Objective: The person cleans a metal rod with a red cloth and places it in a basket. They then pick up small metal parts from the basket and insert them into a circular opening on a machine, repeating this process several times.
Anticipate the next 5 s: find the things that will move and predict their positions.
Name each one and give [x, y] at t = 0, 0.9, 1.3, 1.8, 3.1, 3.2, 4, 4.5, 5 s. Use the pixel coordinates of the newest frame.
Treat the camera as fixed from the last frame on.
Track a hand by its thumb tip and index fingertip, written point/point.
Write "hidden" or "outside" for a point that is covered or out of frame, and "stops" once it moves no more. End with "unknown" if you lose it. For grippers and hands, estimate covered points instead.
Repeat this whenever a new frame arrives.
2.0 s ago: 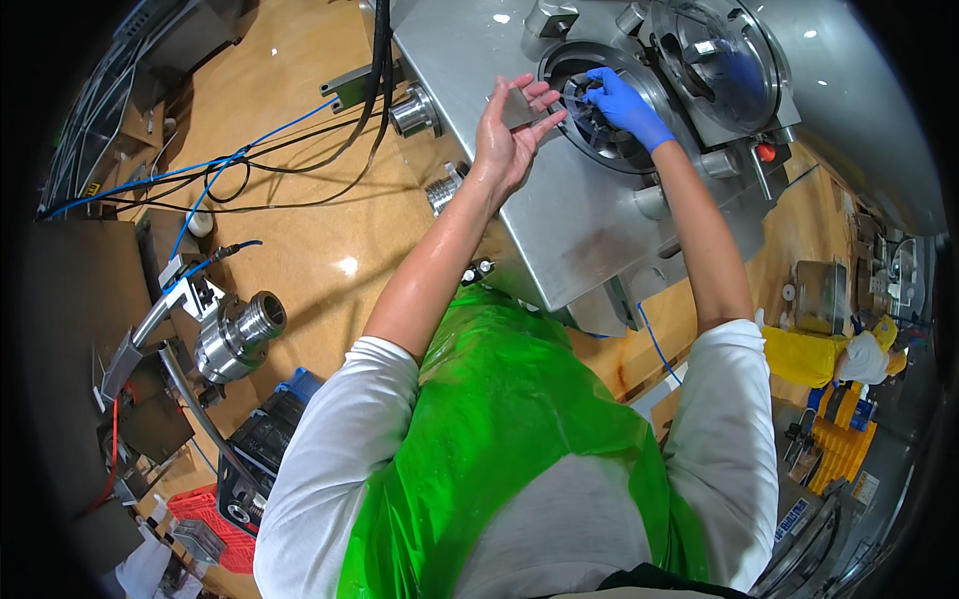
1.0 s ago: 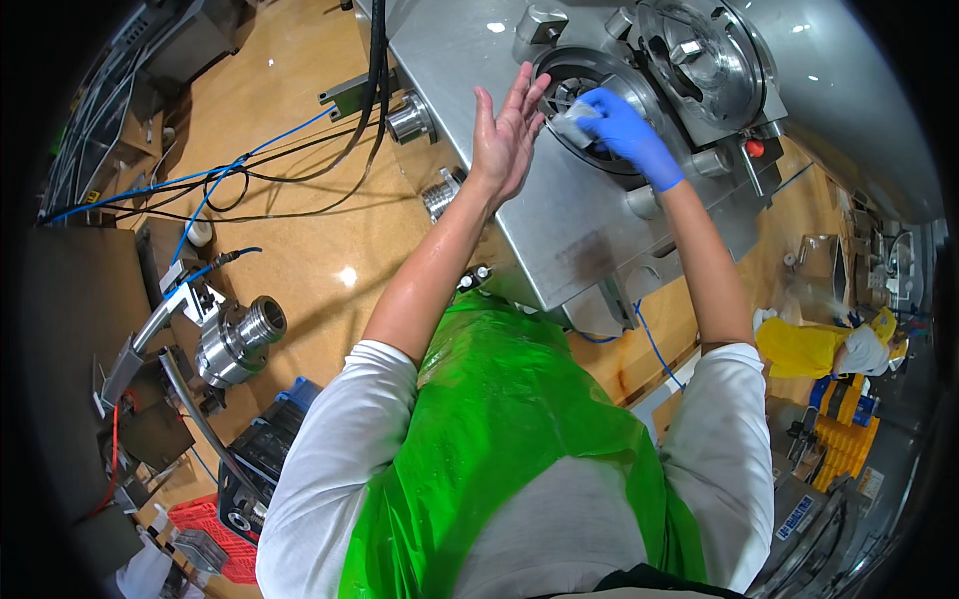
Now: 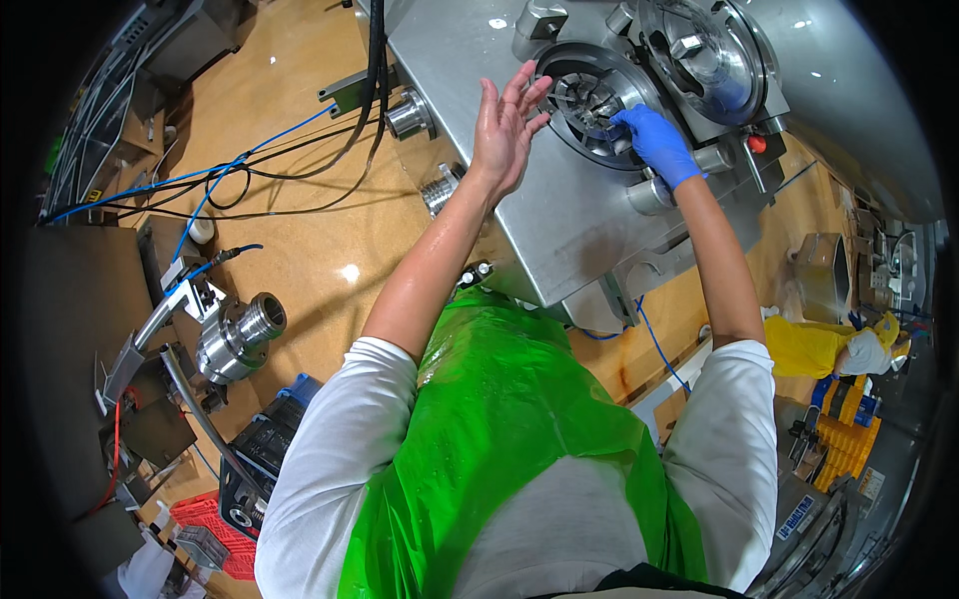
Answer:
stack of flat metal vane plates: hidden hidden hidden hidden hidden hidden [297, 486] [288, 586] [309, 568]
left hand: [482, 80]/[534, 67] [352, 366]/[356, 352] [410, 507]/[416, 509] [404, 540]/[405, 535] [462, 581]/[470, 574] [462, 577]/[469, 571] [447, 574]/[453, 567] [303, 593]/[301, 571] [289, 568]/[298, 555]
right hand: [630, 128]/[615, 119] [550, 319]/[540, 304] [475, 409]/[460, 395] [347, 508]/[333, 500] [310, 488]/[309, 468] [308, 489]/[312, 472] [298, 493]/[297, 484] [284, 590]/[286, 580] [316, 579]/[292, 557]

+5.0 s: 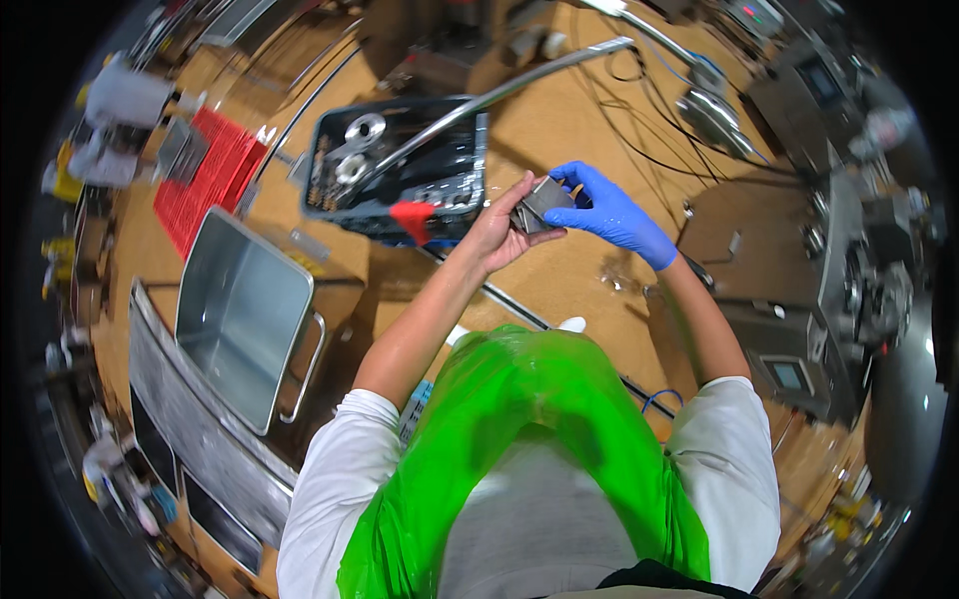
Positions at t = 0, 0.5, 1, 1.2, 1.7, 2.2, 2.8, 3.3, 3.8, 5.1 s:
stack of flat metal vane plates: [542, 205] [778, 279] [830, 266] [839, 271] [840, 269] [839, 265] [836, 261] [834, 259] stops
flat metal vane plate: hidden [803, 290] [861, 320] [854, 309] [845, 302] [842, 295] [843, 287] hidden hidden hidden
left hand: [522, 173]/[556, 186] [790, 257]/[787, 274] [833, 254]/[837, 265] [843, 261]/[845, 271] [843, 257]/[845, 265] [841, 253]/[845, 261] [842, 257]/[843, 257] [841, 258]/[840, 257] [840, 247]/[840, 254] [841, 258]/[839, 252]
right hand: [552, 216]/[558, 176] [797, 291]/[802, 289] [861, 320]/[862, 322] [853, 313]/[858, 313] [844, 306]/[847, 304] [842, 303]/[845, 295] [844, 293]/[844, 286] [841, 279]/[849, 268] [850, 295]/[851, 287] [842, 270]/[842, 270]

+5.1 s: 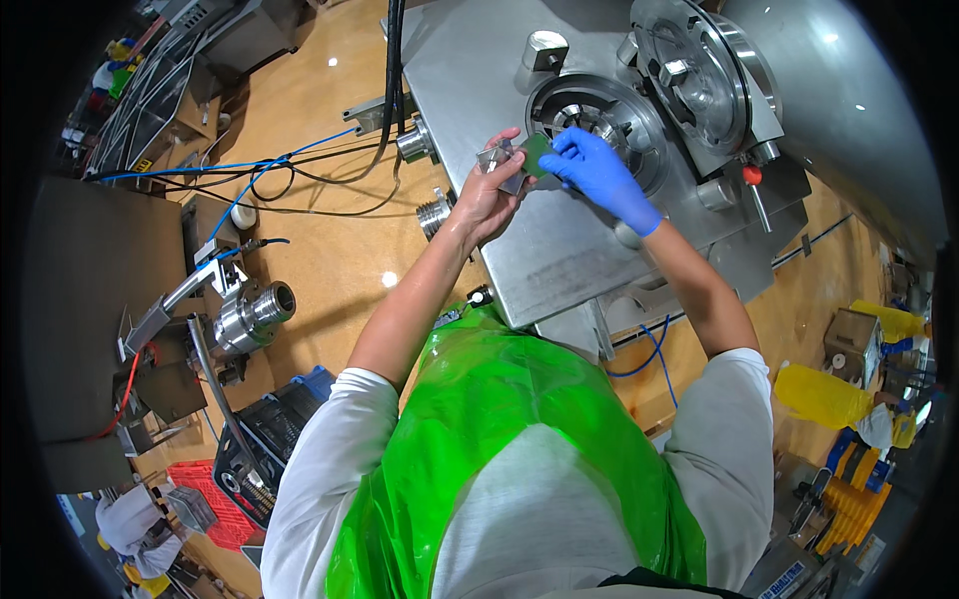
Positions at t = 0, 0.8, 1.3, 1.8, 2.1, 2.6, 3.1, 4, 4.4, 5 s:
stack of flat metal vane plates: [502, 165] [506, 164] [510, 162] [509, 162] [510, 163] [511, 162] [512, 162] [489, 153] stops
flat metal vane plate: [536, 154] [608, 107] [612, 103] [599, 103] [598, 102] [600, 112] hidden hidden hidden hidden
flat metal vane plate: hidden hidden hidden hidden hidden hidden hidden [532, 159] [565, 114] [585, 97]
left hand: [517, 153]/[517, 134] [490, 150]/[519, 135] [493, 147]/[520, 135] [493, 148]/[518, 134] [494, 148]/[519, 134] [496, 147]/[520, 133] [497, 147]/[524, 133] [517, 154]/[508, 124] [510, 148]/[505, 125] [501, 141]/[509, 126]
right hand: [542, 160]/[551, 147] [611, 102]/[603, 100] [616, 102]/[614, 96] [605, 94]/[600, 94] [601, 92]/[598, 91] [609, 108]/[597, 100] [600, 121]/[610, 86] [535, 170]/[541, 165] [573, 117]/[574, 117] [583, 88]/[585, 81]

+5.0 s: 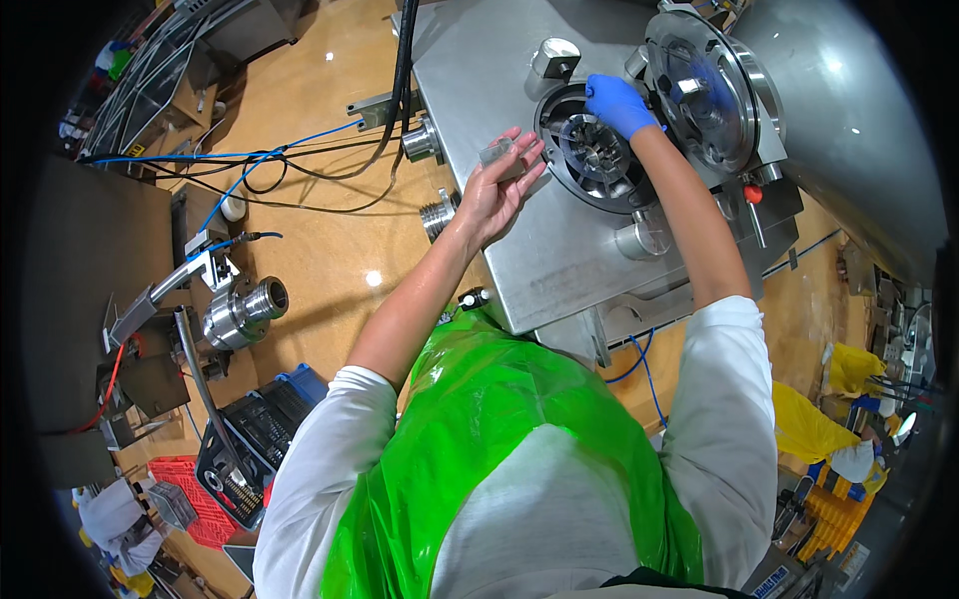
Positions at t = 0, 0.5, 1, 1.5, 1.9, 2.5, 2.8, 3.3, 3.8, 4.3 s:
stack of flat metal vane plates: [501, 156] [503, 160] [503, 160] [535, 159] [581, 113] [570, 124] hidden hidden hidden hidden
left hand: [511, 147]/[519, 132] [501, 143]/[521, 131] [470, 139]/[523, 134] [487, 137]/[526, 133] [493, 137]/[530, 135] [498, 138]/[531, 136] [500, 137]/[532, 136] [528, 164]/[542, 153] [356, 419]/[347, 411] [330, 492]/[330, 490]
right hand: [591, 99]/[593, 93] [590, 125]/[582, 97] [535, 151]/[527, 125] [548, 171]/[549, 150] [581, 114]/[585, 103] [576, 122]/[583, 106] [588, 114]/[593, 105] [674, 308]/[681, 292] [523, 395]/[525, 384] [524, 414]/[528, 416]

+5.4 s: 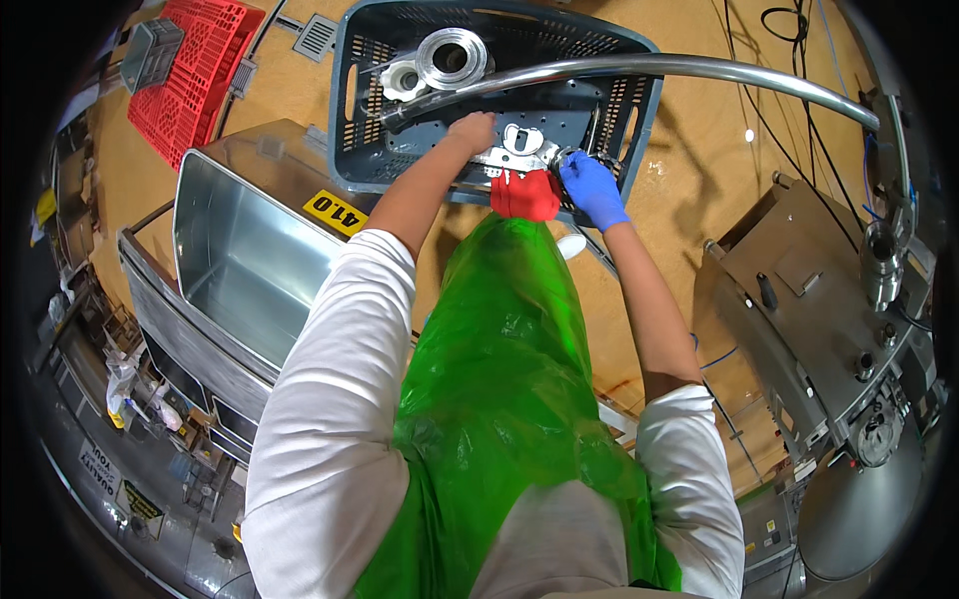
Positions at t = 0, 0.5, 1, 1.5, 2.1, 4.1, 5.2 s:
round metal cam ring: [521, 141] [524, 145] [501, 150] [473, 142] [759, 278] [862, 386] [866, 400]
left hand: [495, 136]/[490, 124] [519, 135]/[519, 132] [495, 137]/[496, 134] [471, 142]/[463, 148] [747, 263]/[752, 230] [867, 383]/[875, 373] [867, 385]/[875, 377]
right hand: [564, 167]/[571, 166] [548, 153]/[551, 151] [557, 148]/[556, 148] [518, 125]/[523, 126] [775, 365]/[786, 338] [859, 376]/[865, 374] [873, 360]/[879, 354]

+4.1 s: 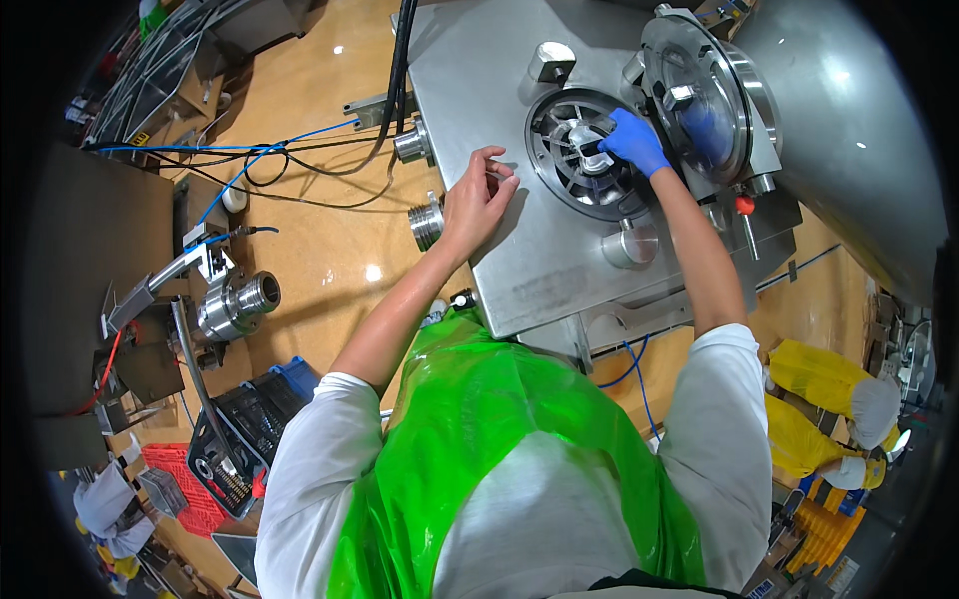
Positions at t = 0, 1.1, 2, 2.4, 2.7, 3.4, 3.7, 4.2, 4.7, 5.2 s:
curved metal insert: hidden [551, 100] [544, 125] [570, 111] [571, 114] [553, 115] [564, 104] [563, 111] [560, 106] [562, 98]
left hand: [515, 180]/[500, 154] [518, 181]/[504, 155] [550, 159]/[533, 139] [562, 125]/[560, 114] [552, 122]/[554, 107] [551, 102]/[545, 96] [551, 102]/[550, 94] [554, 121]/[543, 116] [552, 112]/[544, 110] [541, 93]/[526, 93]
right hand: [600, 145]/[611, 124] [560, 115]/[561, 93] [565, 110]/[547, 113] [581, 106]/[592, 75] [593, 109]/[591, 103] [558, 132]/[562, 115] [577, 102]/[575, 92] [567, 103]/[566, 95] [570, 100]/[570, 93] [556, 138]/[553, 126]

